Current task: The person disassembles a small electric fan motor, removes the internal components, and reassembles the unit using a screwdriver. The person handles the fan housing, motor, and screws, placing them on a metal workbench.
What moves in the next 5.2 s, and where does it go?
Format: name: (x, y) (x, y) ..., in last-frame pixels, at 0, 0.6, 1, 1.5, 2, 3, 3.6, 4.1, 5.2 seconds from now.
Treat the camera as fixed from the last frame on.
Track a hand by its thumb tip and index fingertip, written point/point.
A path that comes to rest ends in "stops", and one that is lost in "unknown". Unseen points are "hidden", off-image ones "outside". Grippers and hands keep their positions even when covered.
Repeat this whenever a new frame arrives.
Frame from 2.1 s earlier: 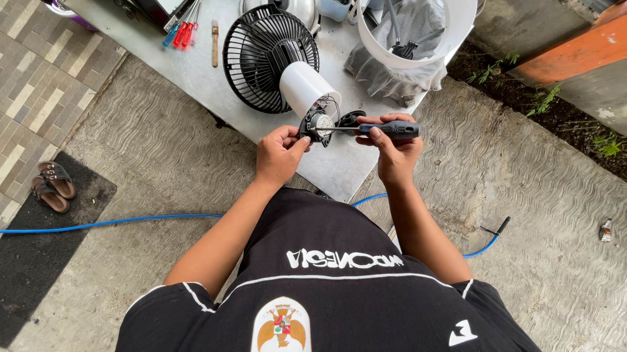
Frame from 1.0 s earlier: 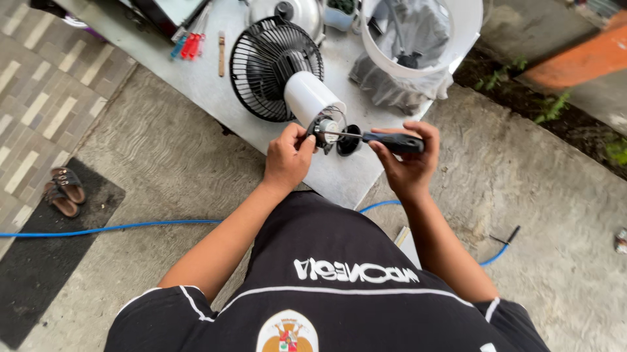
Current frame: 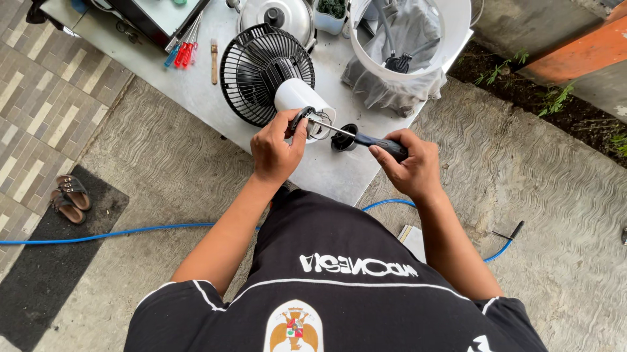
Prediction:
screwdriver with dark blue-black handle: (362, 140) (362, 139) (358, 144) (355, 150) (344, 147) (348, 139) (347, 143) (344, 144) (344, 149)
black mounting plate with small silver motor: (303, 122) (302, 124) (301, 125) (308, 122) (302, 115) (303, 108) stops
right hand: (373, 148)/(386, 142) (374, 146)/(379, 140) (368, 154)/(374, 162) (360, 156)/(358, 151) (347, 160)/(350, 141) (352, 152)/(358, 134) (354, 155)/(356, 140) (346, 151)/(340, 148) (345, 157)/(339, 148)

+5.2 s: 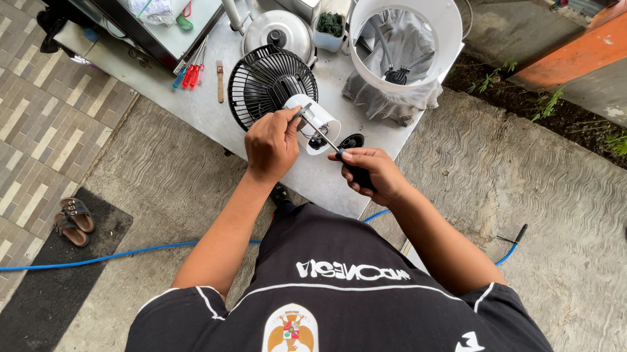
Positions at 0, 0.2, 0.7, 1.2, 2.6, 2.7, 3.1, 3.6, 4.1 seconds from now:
small fan with black grille and white housing: (279, 98) (279, 98) (279, 98) (279, 98) (279, 98) (275, 95) (272, 94) (274, 117) (278, 130)
screwdriver with dark blue-black handle: (339, 154) (340, 145) (340, 151) (377, 125) (347, 123) stops
black mounting plate with small silver motor: (302, 115) (302, 113) (304, 116) (283, 116) (346, 141) (345, 140) (340, 136) (331, 121) (306, 123)
left hand: (298, 115)/(296, 109) (299, 113)/(295, 109) (303, 113)/(298, 112) (277, 111)/(274, 105) (310, 162)/(306, 118) (312, 165)/(307, 113) (307, 149)/(303, 109) (300, 152)/(294, 98) (304, 157)/(304, 97)
right hand: (341, 162)/(335, 153) (340, 156)/(346, 136) (338, 159)/(333, 147) (378, 142)/(378, 125) (348, 152)/(360, 121) (348, 150)/(357, 121) (352, 147)/(347, 114) (333, 149)/(333, 95) (318, 156)/(297, 100)

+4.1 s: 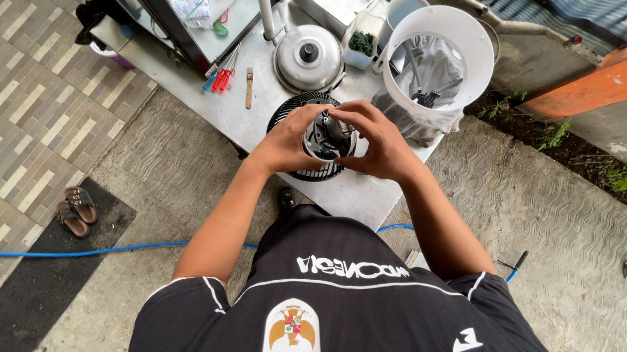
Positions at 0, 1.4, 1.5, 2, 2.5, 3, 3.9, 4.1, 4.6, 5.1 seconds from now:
small fan with black grille and white housing: (315, 137) (303, 116) (302, 116) (302, 117) (302, 118) (302, 120) (308, 127) (308, 127) (296, 120) (297, 122)
black mounting plate with small silver motor: (333, 132) (330, 121) (329, 122) (326, 120) (325, 121) (326, 121) (327, 129) (326, 130) (322, 135) (318, 137)
left hand: (324, 165)/(331, 107) (319, 150)/(334, 93) (318, 150)/(333, 93) (320, 151)/(333, 93) (322, 153)/(334, 96) (317, 140)/(332, 96) (315, 132)/(331, 107) (312, 133)/(332, 107) (309, 181)/(325, 98) (320, 165)/(320, 107)
right hand: (340, 164)/(329, 110) (315, 138)/(346, 118) (318, 135)/(341, 116) (327, 135)/(327, 114) (327, 128)/(334, 114) (331, 130)/(339, 110) (344, 138)/(339, 113) (340, 138)/(340, 112) (336, 139)/(326, 124) (315, 149)/(315, 130)

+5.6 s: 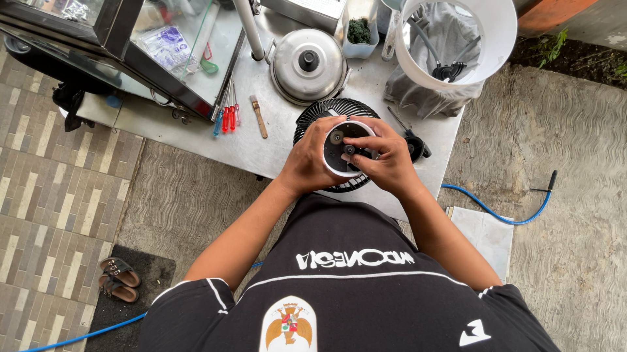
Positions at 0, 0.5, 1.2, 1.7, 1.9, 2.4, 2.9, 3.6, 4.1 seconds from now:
screwdriver with dark blue-black handle: (409, 134) (409, 134) (409, 134) (409, 134) (409, 134) (409, 134) (436, 120) (430, 88) (292, 19)
black mounting plate with small silver motor: (348, 148) (345, 150) (339, 155) (341, 149) (341, 148) (335, 127) (328, 118) stops
left hand: (355, 172)/(341, 119) (346, 152)/(344, 121) (333, 146)/(339, 129) (333, 140)/(337, 126) (333, 140)/(338, 124) (324, 122)/(330, 111) (313, 115)/(321, 100) (315, 98)/(324, 85) (304, 100)/(307, 84)
right hand: (346, 159)/(344, 140) (345, 156)/(363, 128) (353, 144)/(342, 129) (345, 164)/(342, 122) (353, 153)/(348, 121) (430, 162)/(427, 141) (425, 148)/(427, 134) (427, 119)/(428, 104) (440, 70)/(430, 65)

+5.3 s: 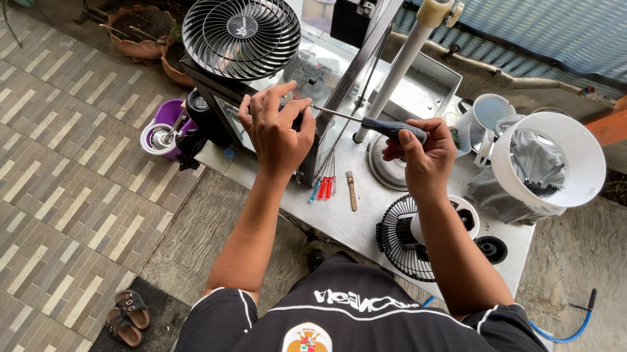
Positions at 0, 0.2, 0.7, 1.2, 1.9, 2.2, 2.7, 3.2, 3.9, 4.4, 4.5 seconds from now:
screwdriver with dark blue-black handle: (372, 124) (372, 123) (376, 123) (382, 128) (467, 164) (566, 214) outside outside outside outside outside
black mounting plate with small silver motor: (460, 216) (460, 216) (460, 216) (460, 216) (460, 216) (460, 216) (460, 216) (422, 213) (457, 239) (464, 237) (464, 237)
small metal screw: hidden hidden (318, 104) (320, 102) (376, 135) (425, 178) (444, 193) (459, 206) (497, 237) (502, 237) (504, 237)
left hand: (307, 111)/(308, 105) (306, 109)/(309, 106) (315, 113)/(313, 101) (315, 110)/(315, 105) (371, 135)/(374, 129) (416, 176)/(421, 174) (477, 218)/(475, 210) (430, 212)/(425, 193) (471, 241)/(466, 220) (479, 240)/(473, 221) (480, 240)/(473, 221)
right hand: (407, 132)/(412, 126) (406, 132)/(409, 125) (414, 131)/(416, 125) (424, 131)/(422, 127) (482, 163)/(481, 154) (516, 204)/(517, 187) (556, 232)/(536, 217) (550, 212)/(527, 202) (574, 251)/(561, 234) (537, 249)/(547, 242) (535, 248)/(547, 241)

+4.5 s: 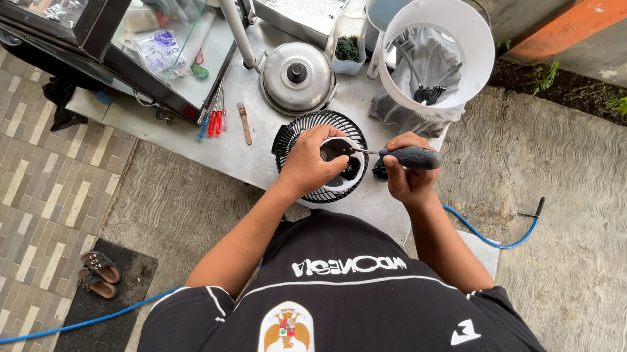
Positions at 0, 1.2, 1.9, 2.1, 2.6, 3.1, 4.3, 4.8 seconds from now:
screwdriver with dark blue-black handle: (392, 154) (370, 122) (367, 118) (360, 120) (362, 122) (360, 120) (358, 111) (360, 120)
black mounting plate with small silver motor: (336, 157) (329, 147) stops
left hand: (344, 158)/(339, 139) (331, 130)/(329, 123) stops
right hand: (382, 155)/(394, 146) (368, 133)/(379, 108) (360, 130)/(372, 112) (366, 130)/(372, 118) (352, 135)/(368, 117) (364, 131)/(370, 114) (355, 122)/(372, 99) (357, 131)/(362, 103)

